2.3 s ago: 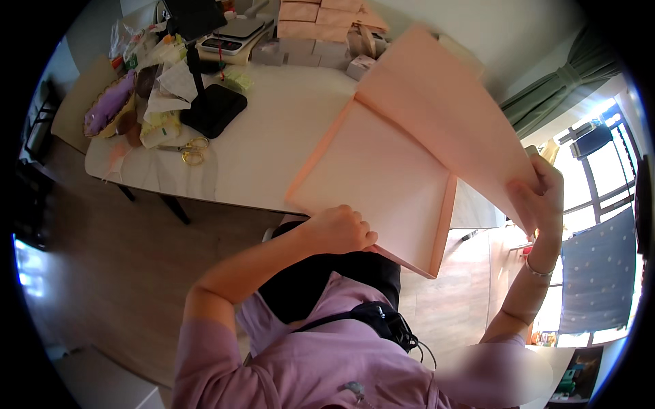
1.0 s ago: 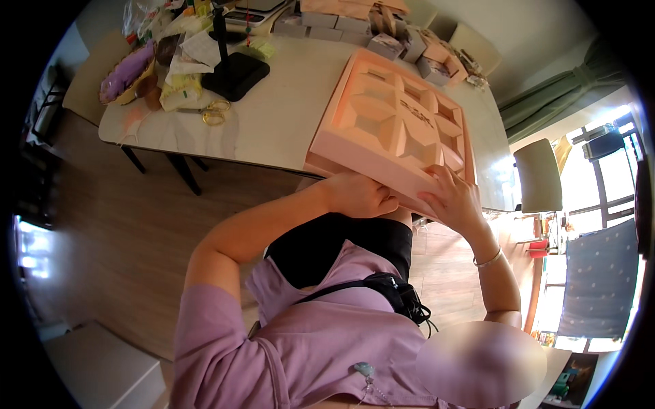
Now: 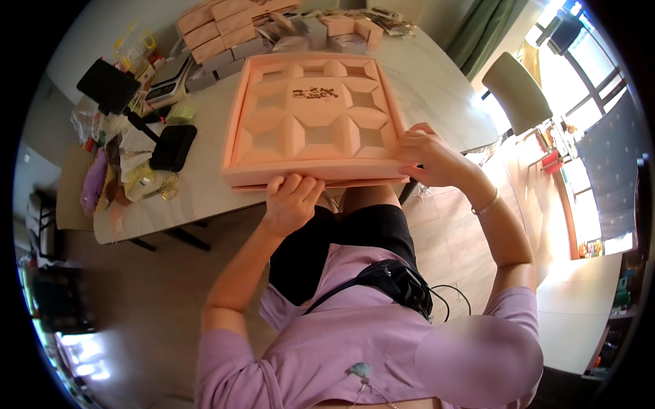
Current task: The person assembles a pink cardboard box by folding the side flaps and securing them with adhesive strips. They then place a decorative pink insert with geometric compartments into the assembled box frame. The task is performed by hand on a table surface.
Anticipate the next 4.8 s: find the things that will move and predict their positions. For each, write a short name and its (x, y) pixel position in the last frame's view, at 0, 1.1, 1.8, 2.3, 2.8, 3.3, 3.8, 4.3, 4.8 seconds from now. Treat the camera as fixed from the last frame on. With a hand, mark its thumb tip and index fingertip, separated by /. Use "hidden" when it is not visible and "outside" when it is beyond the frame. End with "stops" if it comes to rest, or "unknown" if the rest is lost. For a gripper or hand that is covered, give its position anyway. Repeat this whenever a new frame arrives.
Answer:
pink cardboard box tray: (313, 121) (310, 118) (321, 119) (318, 123) (315, 126) (327, 123) (328, 125) (360, 134) (375, 121)
pink insert with geometric compartments: (313, 111) (309, 109) (323, 109) (321, 115) (321, 118) (330, 118) (331, 119) (364, 124) (379, 115)
left hand: (315, 188)/(319, 181) (276, 184)/(271, 179) (273, 191)/(274, 187) (293, 207)/(293, 200) (295, 209)/(291, 204) (298, 206)/(292, 205) (296, 205)/(266, 162) (267, 125)/(259, 111) (290, 135)/(298, 123)
right hand: (407, 168)/(405, 163) (366, 161)/(344, 150) (383, 159)/(368, 151) (284, 194)/(279, 189) (294, 197)/(286, 189) (302, 208)/(287, 192) (309, 207)/(279, 161) (391, 185)/(375, 156) (311, 150)/(302, 113)

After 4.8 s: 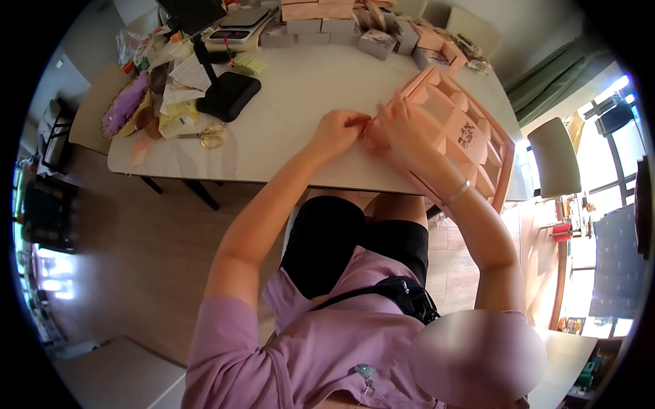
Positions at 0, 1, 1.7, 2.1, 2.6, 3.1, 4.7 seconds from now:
pink cardboard box tray: (444, 145) (446, 140) (439, 146) (435, 142) (437, 137) (439, 139) (433, 129)
pink insert with geometric compartments: (450, 141) (450, 134) (445, 139) (439, 135) (443, 130) (443, 131) (437, 122)
left hand: (359, 127)/(369, 118) (423, 208)/(431, 198) (426, 217)/(432, 211) (428, 219)/(440, 216) (443, 216)/(441, 207) (448, 201)/(458, 162) (419, 169)/(408, 152)
right hand: (374, 149)/(378, 110) (443, 207)/(449, 191) (464, 231)/(477, 223) (469, 218)/(476, 208) (470, 208)/(476, 205) (471, 210)/(478, 209) (456, 214)/(467, 201)

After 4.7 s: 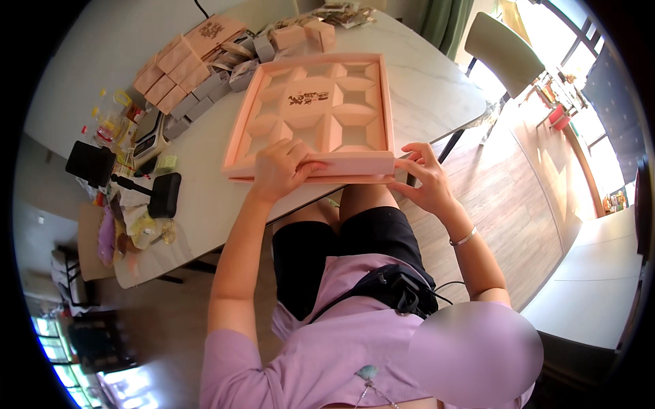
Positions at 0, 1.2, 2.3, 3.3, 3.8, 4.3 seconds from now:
pink cardboard box tray: (311, 123) (310, 119) (307, 119) (342, 135) (331, 143) (362, 126)
pink insert with geometric compartments: (311, 115) (310, 112) (307, 112) (342, 128) (331, 137) (364, 116)
left hand: (323, 167)/(301, 160) (364, 188)/(366, 177) (366, 179)/(341, 158) (270, 201)/(253, 170) (304, 225)/(285, 198) (243, 160)/(240, 150)
right hand: (392, 183)/(395, 164) (378, 181)/(381, 167) (384, 171)/(380, 163) (394, 104)/(397, 79) (316, 225)/(312, 210) (446, 170)/(432, 153)

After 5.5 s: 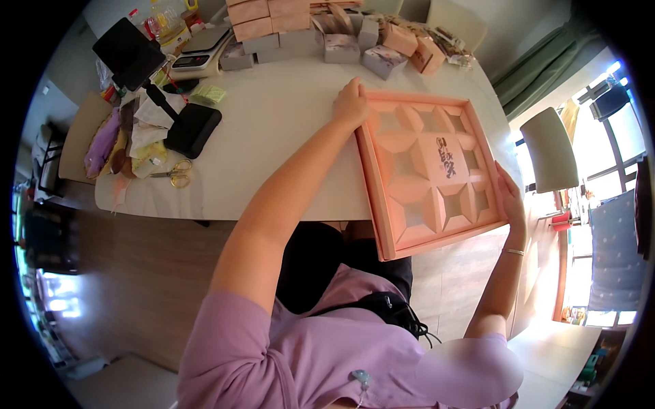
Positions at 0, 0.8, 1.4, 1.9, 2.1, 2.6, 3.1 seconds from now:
pink cardboard box tray: (431, 172) (396, 157) (383, 133) (444, 59) outside outside outside
pink insert with geometric compartments: (436, 167) (399, 152) (384, 129) (453, 52) outside outside outside
left hand: (363, 84)/(361, 80) (340, 82)/(328, 83) (319, 79)/(315, 80) outside outside outside outside
right hand: (497, 180)/(495, 163) (489, 161)/(470, 158) (470, 193)/(459, 176) (540, 166)/(523, 154) (538, 48)/(521, 40) outside outside

